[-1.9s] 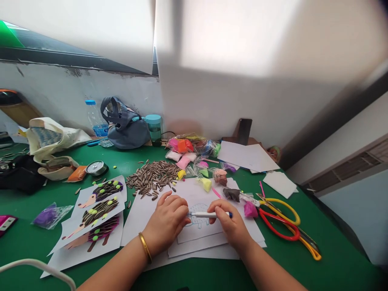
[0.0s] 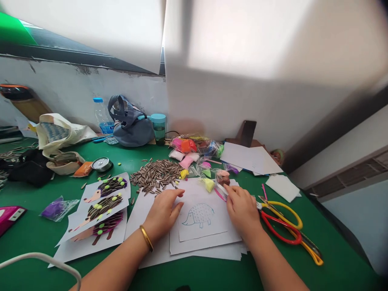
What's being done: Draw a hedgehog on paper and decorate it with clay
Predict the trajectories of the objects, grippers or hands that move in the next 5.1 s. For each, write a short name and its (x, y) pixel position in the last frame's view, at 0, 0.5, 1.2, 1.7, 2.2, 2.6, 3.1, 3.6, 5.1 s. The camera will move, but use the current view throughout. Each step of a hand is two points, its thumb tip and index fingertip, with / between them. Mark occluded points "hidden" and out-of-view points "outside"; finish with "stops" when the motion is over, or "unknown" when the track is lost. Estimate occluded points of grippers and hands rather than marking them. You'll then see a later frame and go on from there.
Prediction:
small bag of peach clay: (223, 175) (223, 175) (223, 175) (223, 175) (223, 175) (223, 175) (223, 175) (223, 174) (213, 195)
left hand: (180, 203)/(184, 193) (179, 208)/(185, 195) (172, 195)/(178, 192) (177, 198)/(183, 194) (177, 198)/(182, 196) (176, 198)/(181, 195) (179, 203)/(182, 195) (179, 201)/(183, 195) (173, 203)/(179, 197)
right hand: (231, 197)/(224, 186) (223, 205)/(215, 202) (219, 204)/(213, 204) (218, 203)/(210, 199) (217, 202)/(210, 198) (217, 202)/(210, 199) (220, 200)/(213, 198) (228, 173)/(222, 169) (215, 193)/(214, 196)

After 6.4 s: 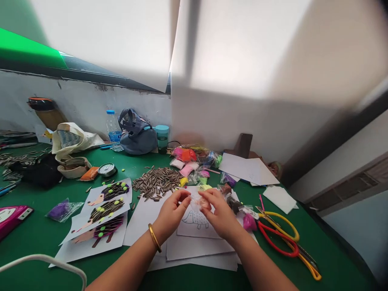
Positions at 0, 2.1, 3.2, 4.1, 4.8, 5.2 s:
small bag of peach clay: (204, 203) (206, 206) (199, 211) (198, 211) (201, 211) (200, 208)
left hand: (190, 198)/(191, 195) (212, 289)/outside (196, 212)/(195, 212) (195, 212)/(196, 212) (197, 216)/(199, 211) (197, 209)/(195, 210)
right hand: (203, 208)/(197, 194) (206, 210)/(201, 199) (199, 214)/(196, 203) (199, 215)/(193, 212) (201, 211)/(202, 212) (201, 213)/(198, 207)

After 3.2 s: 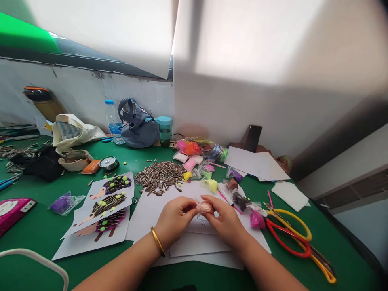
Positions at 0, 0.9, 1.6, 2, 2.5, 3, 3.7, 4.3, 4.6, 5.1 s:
right hand: (203, 211)/(201, 199) (204, 212)/(198, 208) (206, 208)/(207, 209) (206, 210)/(202, 203) (204, 210)/(201, 214) (203, 213)/(201, 216) (202, 211)/(198, 212) (200, 214)/(198, 212) (203, 210)/(198, 205) (204, 209)/(202, 214)

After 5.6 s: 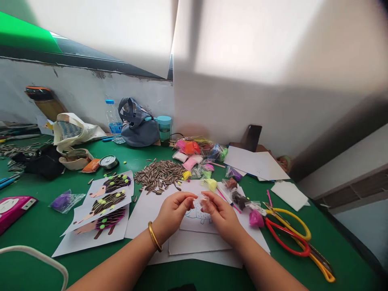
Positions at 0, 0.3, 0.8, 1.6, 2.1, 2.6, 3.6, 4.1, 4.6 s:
pinch of peach clay: (195, 198) (190, 199) (189, 192) (187, 195) (187, 195) (187, 196) (189, 197) (188, 196) hidden
left hand: (194, 199)/(198, 198) (195, 198)/(191, 200) (190, 193)/(192, 191) (191, 194)/(189, 195) (189, 191)/(191, 196) (189, 192)/(192, 201) (192, 196)/(190, 199) (190, 193)/(191, 198) (192, 195)/(192, 200)
right hand: (206, 203)/(200, 194) (213, 197)/(208, 187) (231, 193)/(222, 186) (220, 194)/(215, 189) (215, 197)/(209, 194) (215, 197)/(210, 195) (215, 196)/(211, 195) (216, 196)/(211, 195) (216, 188)/(210, 185)

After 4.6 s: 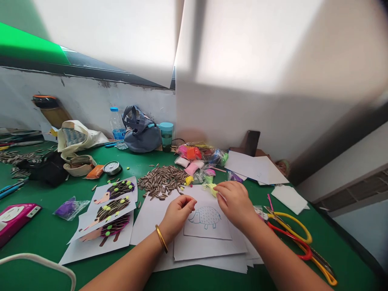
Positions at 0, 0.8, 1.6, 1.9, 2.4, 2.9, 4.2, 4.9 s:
orange clay packet: (192, 154) (192, 154) (192, 154) (193, 151) (189, 169) hidden (221, 181) (220, 177)
red clay packet: hidden (198, 154) (198, 154) (199, 150) (204, 158) stops
left hand: (197, 200)/(196, 205) (196, 201)/(195, 206) (192, 197)/(192, 197) (189, 199)/(194, 198) (206, 173)/(205, 179) unknown
right hand: (219, 193)/(213, 190) (213, 155)/(211, 155) (216, 156)/(218, 148) (216, 153)/(220, 144) (225, 164)/(230, 160) (225, 156)/(228, 155) (231, 184)/(219, 173) (216, 205)/(208, 203)

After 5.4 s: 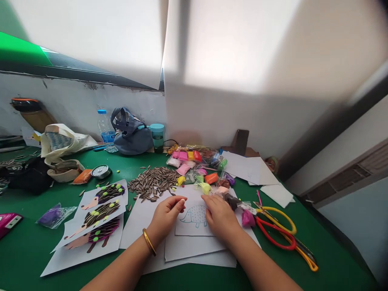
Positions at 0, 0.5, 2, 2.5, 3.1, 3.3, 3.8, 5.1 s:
red clay packet: (198, 156) (198, 156) (215, 185) stops
left hand: (186, 201)/(187, 200) (185, 205)/(185, 201) (185, 205)/(187, 208) (185, 205)/(186, 205) (185, 205)/(184, 206) (184, 204)/(184, 199) (185, 204)/(184, 200) (189, 208)/(188, 208)
right hand: (209, 209)/(201, 197) (211, 211)/(201, 197) (218, 183)/(216, 181) (219, 174)/(217, 176) (211, 200)/(207, 201) (211, 206)/(207, 207) (213, 204)/(206, 202) (200, 213)/(196, 208)

